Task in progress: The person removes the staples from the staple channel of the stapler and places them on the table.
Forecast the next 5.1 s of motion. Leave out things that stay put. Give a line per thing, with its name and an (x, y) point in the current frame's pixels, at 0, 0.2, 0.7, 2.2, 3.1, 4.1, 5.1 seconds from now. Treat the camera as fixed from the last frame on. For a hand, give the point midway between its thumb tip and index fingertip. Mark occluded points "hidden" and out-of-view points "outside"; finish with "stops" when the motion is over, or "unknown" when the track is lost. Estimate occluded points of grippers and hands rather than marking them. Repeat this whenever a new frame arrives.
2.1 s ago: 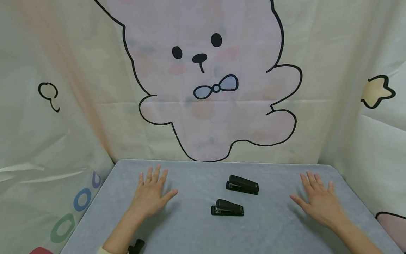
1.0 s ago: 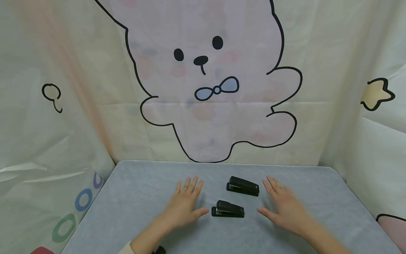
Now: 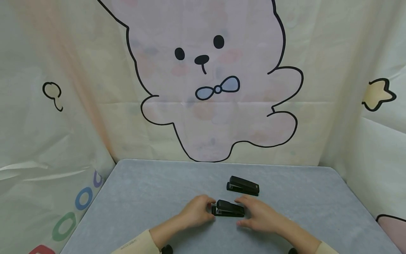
small black stapler with orange pusher: (228, 209) (229, 209) (229, 209) (229, 223) (229, 223) (235, 225) (242, 226)
left hand: (218, 213) (218, 213) (218, 216) (219, 229) stops
right hand: (238, 214) (238, 215) (240, 215) (233, 227) (230, 223) (252, 218) (271, 230)

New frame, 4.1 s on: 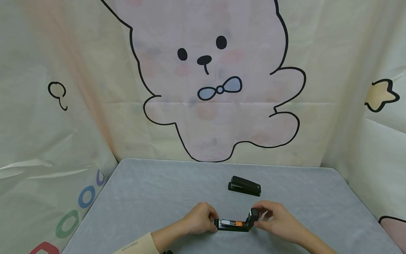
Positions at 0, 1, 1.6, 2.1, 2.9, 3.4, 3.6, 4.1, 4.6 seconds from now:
small black stapler with orange pusher: (237, 224) (244, 225) (245, 226) (245, 226) (232, 225) stops
right hand: (254, 218) (272, 230) (274, 229) (265, 218) (238, 223) (232, 227) (233, 226) (228, 225) (232, 225)

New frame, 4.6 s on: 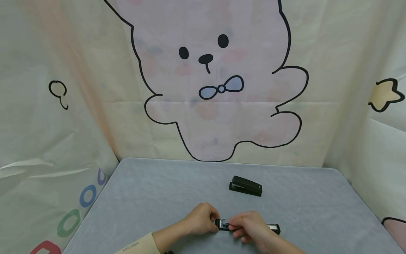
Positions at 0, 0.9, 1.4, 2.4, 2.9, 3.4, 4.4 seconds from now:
small black stapler with orange pusher: (232, 226) (247, 226) stops
silver strip of staples: (226, 221) (259, 210) (289, 210) (309, 223) stops
right hand: (233, 225) (265, 213) (296, 213) (318, 229) (317, 224) (296, 223) (276, 231)

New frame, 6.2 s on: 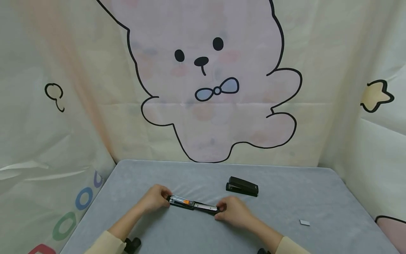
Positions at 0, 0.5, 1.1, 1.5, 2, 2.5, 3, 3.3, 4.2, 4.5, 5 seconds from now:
small black stapler with orange pusher: (193, 205) (182, 199) (177, 195) stops
larger black stapler: (242, 186) (242, 186) (242, 186) (242, 186) (242, 186) (242, 186) (243, 186) (243, 186) (242, 193) (242, 197) (239, 205)
left hand: (172, 204) (161, 200) (156, 198) (161, 191) (197, 177) (222, 172) (233, 179) (236, 182) (235, 190) (234, 195) (231, 204)
right hand: (218, 216) (206, 206) (201, 200) (211, 194) (239, 186) (257, 183) (259, 191) (258, 192) (258, 199) (257, 204) (255, 212)

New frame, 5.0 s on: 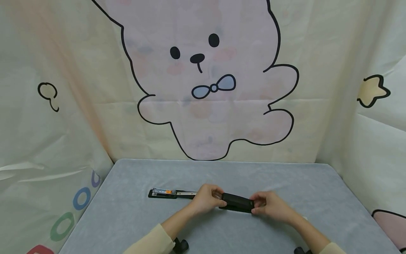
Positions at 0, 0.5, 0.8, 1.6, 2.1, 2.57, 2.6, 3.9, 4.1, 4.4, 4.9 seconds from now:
larger black stapler: (237, 202) (233, 211) (231, 214) (230, 215) (227, 213) (226, 213) (226, 213) (230, 215) (231, 216) (232, 216) (234, 217)
left hand: (229, 201) (224, 211) (222, 214) (216, 216) (215, 219) (215, 220) stops
right hand: (253, 209) (250, 216) (248, 219) (236, 213) (224, 215) (221, 215) (221, 215) (230, 211) (232, 210) (236, 209) (245, 208)

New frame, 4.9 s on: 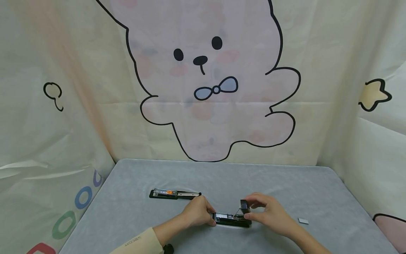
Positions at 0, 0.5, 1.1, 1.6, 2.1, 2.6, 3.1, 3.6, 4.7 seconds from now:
larger black stapler: (235, 219) (238, 219) (242, 219) (245, 219) stops
right hand: (246, 210) (254, 210) (266, 212) (271, 213) (275, 218) (276, 221) (271, 203) (251, 208) (230, 222)

